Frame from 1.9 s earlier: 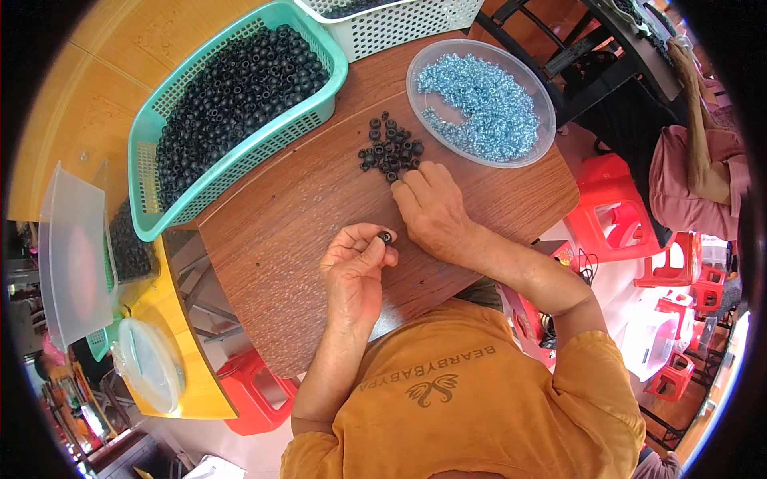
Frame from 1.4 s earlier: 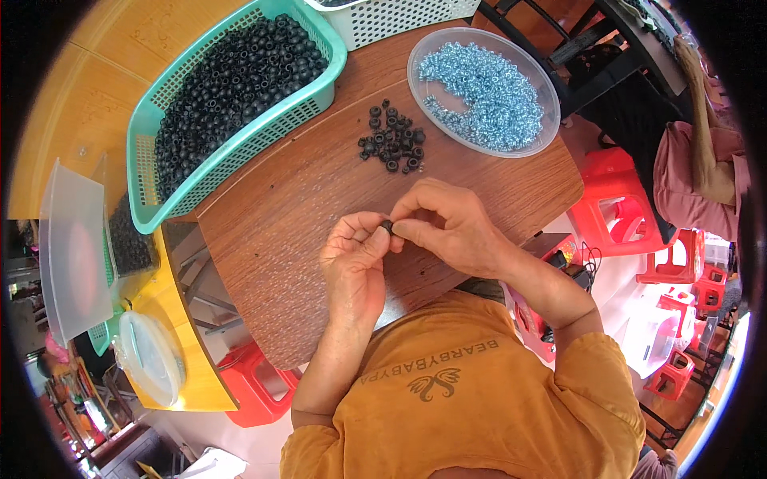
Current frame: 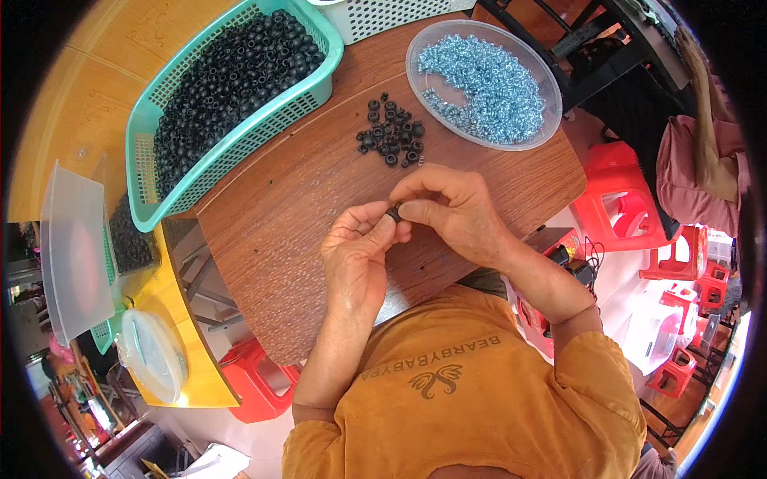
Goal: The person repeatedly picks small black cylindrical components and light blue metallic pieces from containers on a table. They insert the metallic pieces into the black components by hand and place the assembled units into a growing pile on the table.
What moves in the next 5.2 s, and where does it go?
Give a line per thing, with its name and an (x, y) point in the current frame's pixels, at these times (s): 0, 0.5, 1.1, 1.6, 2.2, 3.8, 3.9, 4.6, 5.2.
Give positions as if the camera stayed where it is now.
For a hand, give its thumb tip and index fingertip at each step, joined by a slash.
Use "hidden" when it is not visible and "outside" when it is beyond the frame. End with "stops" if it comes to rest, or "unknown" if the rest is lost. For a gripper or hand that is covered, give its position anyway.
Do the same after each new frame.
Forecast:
right hand: (404, 212)/(398, 205) (409, 206)/(403, 200) (406, 210)/(401, 202) (407, 221)/(403, 195) (405, 221)/(402, 205) (482, 82)/(471, 71) (487, 86)/(476, 75) (513, 135)/(505, 123) (441, 187)/(448, 174)

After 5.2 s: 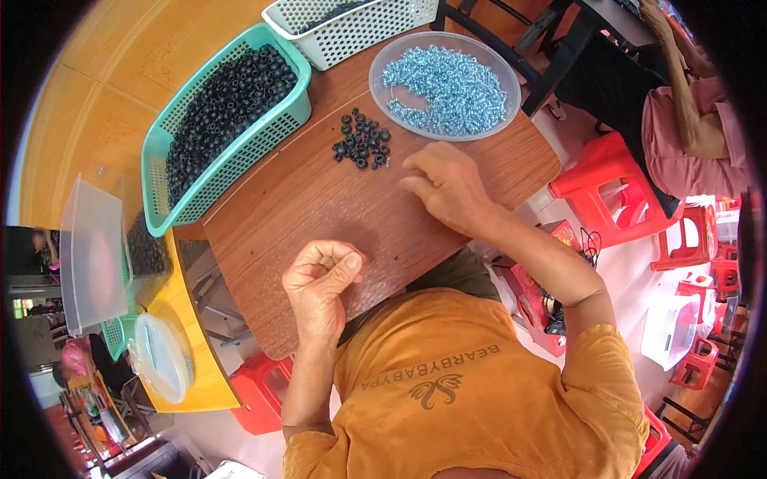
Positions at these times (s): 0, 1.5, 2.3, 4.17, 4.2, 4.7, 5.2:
black cylindrical bead: hidden (360, 182) (356, 202) (360, 212) stops
light blue metallic piece: hidden (393, 180) (369, 198) hidden hidden hidden hidden
left hand: (356, 256)/(348, 255) (362, 191)/(358, 178) (348, 202)/(354, 191) (354, 216)/(351, 206) (354, 216)/(351, 206) (349, 214)/(346, 204) (347, 215)/(346, 204)
right hand: (410, 184)/(414, 171) (402, 188)/(411, 186) (380, 203)/(382, 197) (389, 180)/(385, 173) (387, 181)/(385, 175) (405, 194)/(392, 182) (399, 183)/(399, 179)

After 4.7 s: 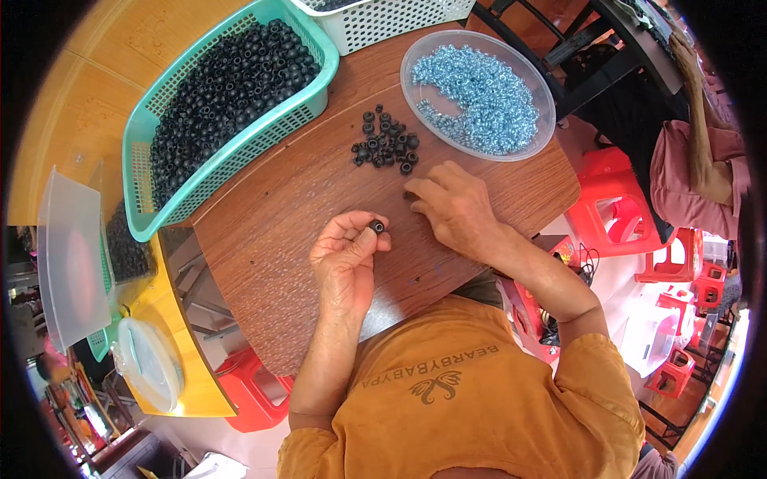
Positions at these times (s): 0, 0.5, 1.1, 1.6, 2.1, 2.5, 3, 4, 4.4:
black cylindrical bead: (376, 226) (377, 227) (377, 227) (379, 226) (388, 230) (394, 232) (400, 240) (405, 244) (404, 247)
left hand: (370, 229)/(366, 217) (369, 231)/(367, 217) (370, 231)/(366, 217) (372, 230)/(368, 218) (380, 235)/(374, 220) (388, 238)/(380, 222) (391, 244)/(389, 231) (397, 247)/(391, 236) (398, 251)/(384, 223)
right hand: (428, 208)/(416, 194) (423, 195)/(424, 192) (436, 188)/(438, 185) (427, 209)/(430, 197) (404, 231)/(398, 224) (411, 236)/(407, 222) (415, 239)/(413, 229) (413, 240)/(412, 230) (416, 251)/(411, 233)

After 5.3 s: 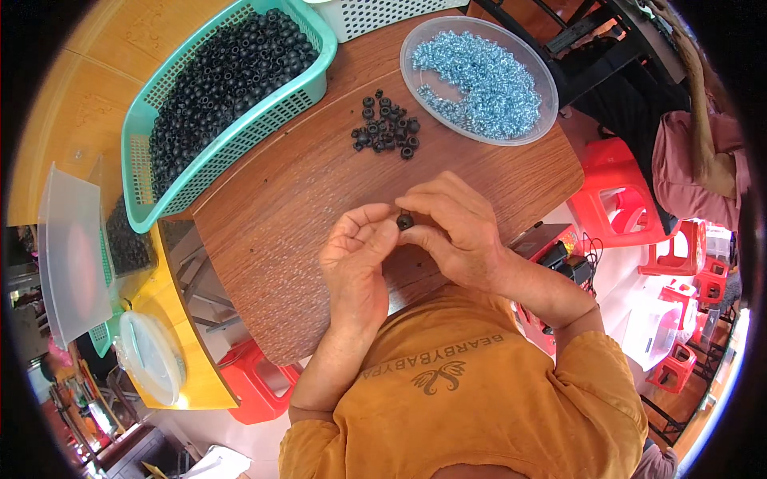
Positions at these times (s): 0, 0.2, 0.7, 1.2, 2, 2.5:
black cylindrical bead: (405, 222) (402, 223) (399, 232) (405, 233) (404, 215) (389, 214)
left hand: (392, 227)/(381, 208) (393, 232)/(381, 215) (390, 236)/(381, 227) (393, 237)/(385, 229) (399, 226)/(388, 203) (387, 222)/(364, 192)
right hand: (412, 232)/(410, 205) (406, 235)/(407, 206) (404, 243)/(404, 217) (403, 246)/(410, 219) (407, 225)/(407, 198) (406, 227)/(403, 204)

